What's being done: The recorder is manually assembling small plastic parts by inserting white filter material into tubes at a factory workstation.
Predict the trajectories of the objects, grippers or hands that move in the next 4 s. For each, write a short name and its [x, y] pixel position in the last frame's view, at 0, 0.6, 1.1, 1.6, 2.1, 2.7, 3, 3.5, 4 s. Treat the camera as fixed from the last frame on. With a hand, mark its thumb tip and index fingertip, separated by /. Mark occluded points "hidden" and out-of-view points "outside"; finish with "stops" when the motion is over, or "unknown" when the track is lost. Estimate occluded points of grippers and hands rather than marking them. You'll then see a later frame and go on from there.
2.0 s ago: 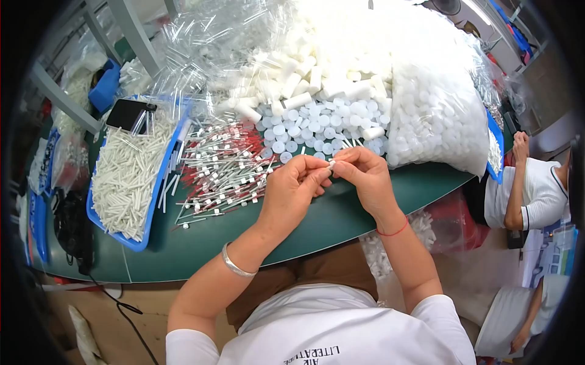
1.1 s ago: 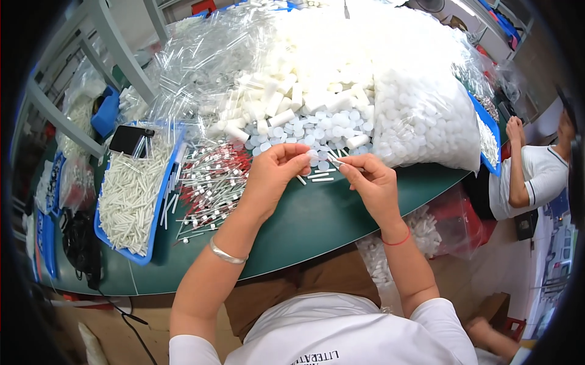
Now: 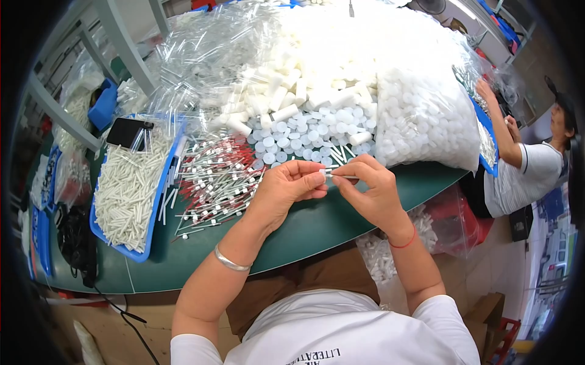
thin rod with white sleeve: [342, 174] [335, 174] [366, 149] [363, 140] [345, 147] [318, 142] [313, 156] [320, 171] [298, 174]
translucent round cap: [324, 172] [327, 175] [349, 149] [355, 145] hidden hidden hidden hidden hidden
white plastic cylinder: hidden hidden hidden hidden hidden [306, 154] [298, 165] [307, 178] [307, 179]
left hand: [319, 173]/[320, 168] [326, 181]/[322, 172] [266, 141]/[261, 129] [264, 124]/[261, 119] [286, 116]/[287, 114] [309, 151]/[309, 148] [305, 167]/[307, 153] [301, 171]/[309, 167] [306, 175]/[298, 159]
right hand: [339, 178]/[340, 172] [335, 174]/[332, 174] [356, 146]/[355, 148] [363, 134]/[357, 140] [344, 151]/[338, 148] [322, 153]/[320, 141] [316, 163]/[316, 153] [325, 175]/[323, 167] [317, 184]/[305, 167]

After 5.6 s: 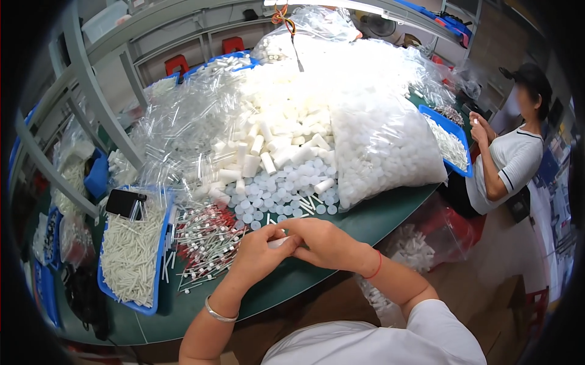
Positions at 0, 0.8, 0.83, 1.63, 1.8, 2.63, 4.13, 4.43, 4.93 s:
white plastic cylinder: [279, 242] hidden hidden [283, 246] [291, 255] [387, 299] hidden hidden hidden
thin red-tipped rod: hidden hidden hidden hidden hidden hidden [307, 181] [311, 199] [311, 211]
left hand: [293, 239]/[284, 239] [291, 237]/[297, 250] [291, 237]/[298, 249] [270, 219]/[292, 244] [274, 225]/[302, 247] [284, 264]/[296, 261] [280, 231]/[278, 226] [285, 223]/[281, 213] [280, 228]/[280, 226]
right hand: [290, 249]/[280, 229] [291, 249]/[268, 235] [290, 248]/[267, 233] [291, 237]/[279, 205] [297, 276]/[289, 225] [385, 309]/[387, 291] [307, 189]/[305, 183] [316, 203]/[314, 196] [313, 213]/[309, 206]

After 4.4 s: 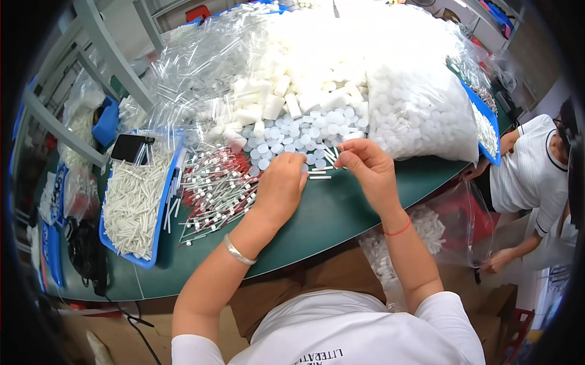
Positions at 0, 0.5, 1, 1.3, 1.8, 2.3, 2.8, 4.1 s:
thin red-tipped rod: [339, 151] [336, 164] [339, 165] [333, 168] [328, 179] [338, 179] [337, 173] [327, 181]
translucent round cap: hidden hidden hidden hidden hidden hidden [304, 170] [318, 182]
left hand: [305, 175]/[302, 163] [299, 179]/[299, 177] [316, 186]/[319, 181] [316, 184]/[319, 181] [317, 188]/[318, 185] [313, 188]/[310, 172] [304, 176]/[304, 160] [314, 185]/[314, 178]
right hand: [345, 156]/[342, 148] [338, 167]/[335, 159] [351, 160]/[345, 155] [340, 165]/[337, 160] [331, 181]/[324, 174] [343, 174]/[339, 175] [343, 179]/[339, 173] [328, 184]/[327, 179]

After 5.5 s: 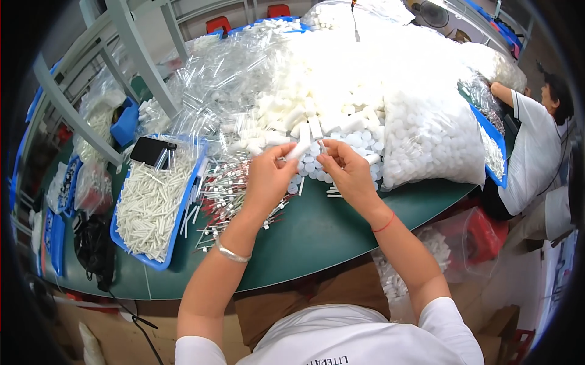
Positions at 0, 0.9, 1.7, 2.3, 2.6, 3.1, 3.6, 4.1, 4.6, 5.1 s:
thin red-tipped rod: [323, 148] [332, 185] [344, 193] hidden hidden hidden hidden hidden hidden hidden
white plastic cylinder: [297, 151] [318, 193] [320, 200] [316, 210] [294, 216] [336, 192] [330, 167] [323, 205] [314, 213] [302, 217]
left hand: [294, 160]/[291, 145] [314, 190]/[318, 183] [318, 195]/[315, 180] [310, 200]/[306, 182] [301, 203]/[297, 184] [256, 156]/[261, 144] [300, 188]/[304, 160] [321, 211]/[317, 199] [311, 202]/[310, 218] [291, 196]/[300, 218]
right hand: [320, 159]/[318, 153] [348, 184]/[341, 177] [355, 191]/[353, 188] [338, 209]/[341, 206] [311, 223]/[307, 212] [334, 199]/[338, 185] [330, 180]/[328, 161] [336, 213]/[327, 198] [322, 222]/[315, 193] [309, 218]/[287, 195]

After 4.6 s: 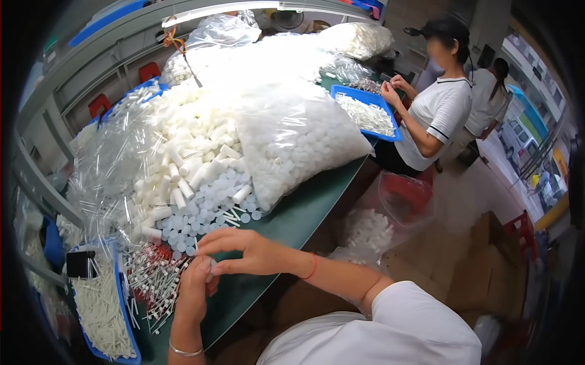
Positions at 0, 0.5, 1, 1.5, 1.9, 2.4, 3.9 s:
white plastic cylinder: [211, 266] [206, 274] [204, 283] [243, 282] [309, 290] [299, 280] [297, 290]
left hand: [204, 258]/[214, 270] [190, 260]/[209, 273] [188, 263]/[206, 278] [222, 266]/[247, 287] [286, 286]/[312, 281] [283, 284]/[294, 272] [278, 281]/[297, 279]
right hand: [218, 271]/[201, 250] [203, 274]/[184, 261] [200, 264]/[180, 263] [248, 260]/[227, 250] [313, 295]/[308, 292] [295, 287]/[296, 276] [312, 299]/[296, 269]

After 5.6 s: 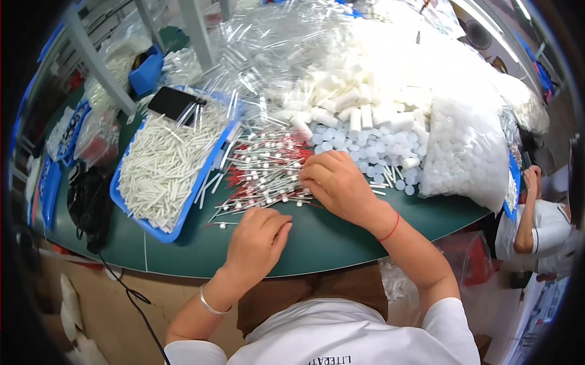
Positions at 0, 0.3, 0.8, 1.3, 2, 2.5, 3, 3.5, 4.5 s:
thin red-tipped rod: hidden [399, 165] [396, 188] [385, 194] [382, 204] [420, 179] [399, 181] [402, 183] [388, 189]
short white sleeve tube: hidden hidden hidden [373, 190] [378, 185] [429, 176] [414, 183] [416, 185] [400, 189]
translucent round cap: hidden hidden hidden hidden hidden [373, 155] [372, 181] [372, 183] [377, 189]
left hand: [288, 228]/[289, 218] [346, 198]/[348, 191] [377, 192]/[376, 188] [372, 196]/[377, 191] [375, 207]/[376, 199] [375, 162]/[375, 148] [371, 187]/[373, 168] [369, 186]/[368, 170] [373, 191]/[373, 184]
right hand: [309, 182]/[307, 179] [403, 158]/[399, 157] [403, 196]/[401, 194] [397, 202]/[397, 198] [385, 209]/[384, 190] [415, 181]/[414, 174] [401, 185]/[399, 176] [402, 186]/[401, 177] [386, 192]/[383, 186]

